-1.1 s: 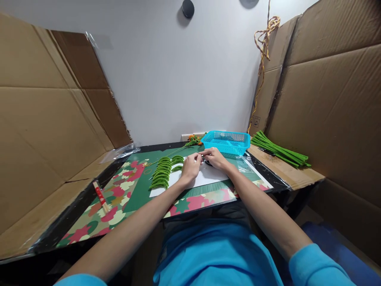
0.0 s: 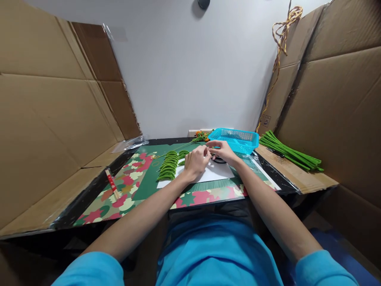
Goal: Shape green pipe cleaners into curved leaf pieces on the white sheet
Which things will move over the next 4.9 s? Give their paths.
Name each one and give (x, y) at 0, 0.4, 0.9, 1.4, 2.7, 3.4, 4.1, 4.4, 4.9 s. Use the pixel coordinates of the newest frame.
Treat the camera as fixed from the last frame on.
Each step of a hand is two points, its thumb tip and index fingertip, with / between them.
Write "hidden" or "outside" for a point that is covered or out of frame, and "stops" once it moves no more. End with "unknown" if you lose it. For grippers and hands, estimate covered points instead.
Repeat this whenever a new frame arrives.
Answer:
left hand: (208, 152)/(208, 155) (205, 149)/(205, 151) (207, 149)/(207, 151) (208, 148)/(206, 149) (203, 146)/(204, 145) (209, 147)/(207, 147) stops

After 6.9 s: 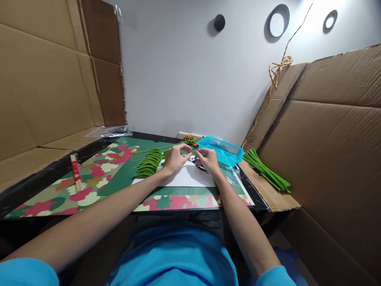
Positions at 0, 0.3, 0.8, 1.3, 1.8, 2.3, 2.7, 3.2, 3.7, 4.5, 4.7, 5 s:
right hand: (193, 150)/(194, 155) (194, 155)/(193, 158) (193, 155)/(192, 159) (193, 156)/(192, 158) (192, 151)/(191, 155) (193, 150)/(193, 154) (191, 153)/(191, 147) (194, 151)/(194, 153) (192, 151)/(193, 156) (189, 156)/(189, 156) (188, 157)/(190, 156) (190, 153)/(191, 153)

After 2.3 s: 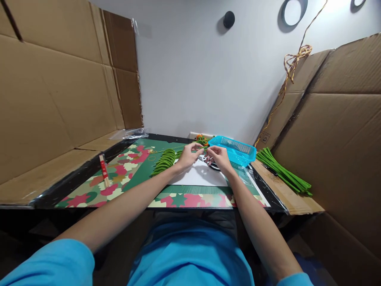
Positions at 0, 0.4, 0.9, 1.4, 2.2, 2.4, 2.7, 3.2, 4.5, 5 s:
left hand: (206, 148)/(203, 149) (204, 146)/(200, 154) (209, 149)/(204, 156) (209, 151)/(205, 154) (202, 151)/(202, 152) (203, 151)/(202, 153) (205, 150)/(202, 153) (206, 151)/(203, 155) (211, 156)/(205, 159) (211, 153)/(206, 157)
right hand: (206, 149)/(206, 153) (205, 151)/(204, 146) (207, 149)/(207, 152) (205, 150)/(206, 154) (202, 155)/(202, 154) (201, 155)/(203, 155) (203, 152)/(204, 151) (207, 151)/(205, 153) (206, 149)/(210, 158) (208, 148)/(210, 155)

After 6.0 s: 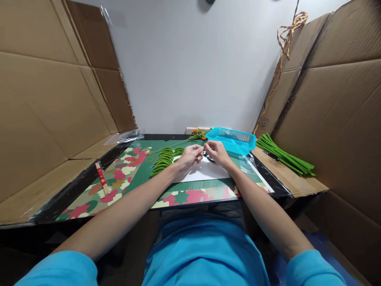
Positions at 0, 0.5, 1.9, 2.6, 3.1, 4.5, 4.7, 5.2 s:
short green pipe cleaner leaf piece: (204, 147) (202, 146) (203, 144) (204, 144) (204, 145) (187, 147) (182, 150) (182, 155)
left hand: (207, 147)/(202, 151) (204, 143)/(202, 152) (205, 146)/(201, 149) (204, 146)/(202, 147) (204, 146)/(202, 149) (185, 147)/(185, 148) (180, 149)/(179, 150) (179, 155)/(181, 156)
right hand: (203, 144)/(207, 151) (202, 143)/(206, 151) (203, 143)/(206, 151) (204, 143)/(205, 150) (205, 146)/(204, 151) (188, 149)/(189, 152) (185, 152)/(185, 155) (185, 157)/(186, 159)

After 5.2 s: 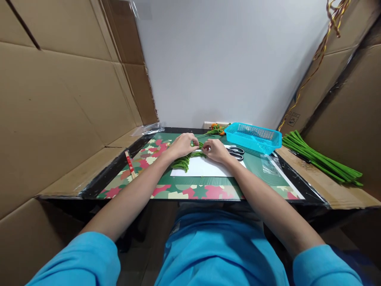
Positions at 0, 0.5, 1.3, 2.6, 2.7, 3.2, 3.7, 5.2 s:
short green pipe cleaner leaf piece: (197, 154) (197, 154) (197, 154) (197, 154) (197, 154) (195, 151) (197, 149) (194, 144)
left hand: (197, 147)/(199, 148) (197, 150)/(196, 151) (199, 142)/(200, 138) (196, 148)/(196, 146) (197, 148)/(195, 146) (194, 143)/(192, 143) (190, 136)/(190, 137) (189, 130)/(188, 134)
right hand: (203, 149)/(203, 151) (203, 151)/(204, 151) (204, 143)/(205, 146) (205, 146)/(203, 147) (206, 146)/(204, 148) (197, 154)/(199, 154) (196, 150)/(200, 149) (305, 138)/(300, 138)

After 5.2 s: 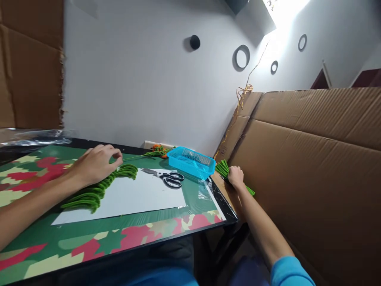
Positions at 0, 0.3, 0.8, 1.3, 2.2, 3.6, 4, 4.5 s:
long green pipe cleaner: hidden (233, 175) (232, 161) (166, 160) (184, 154) (172, 159) (173, 157) (167, 172)
left hand: (124, 158)/(122, 162) (127, 165)/(125, 167) (128, 163)/(126, 167) (141, 157)/(146, 145) (168, 180)/(166, 184) (171, 187)/(166, 194) (168, 184)/(163, 192) (164, 193)/(160, 199)
right hand: (233, 172)/(231, 172) (232, 176)/(230, 173) (232, 162)/(233, 162) (179, 161)/(180, 161) (185, 153)/(176, 159) (168, 164)/(162, 165) (170, 161)/(163, 161) (178, 158)/(165, 160)

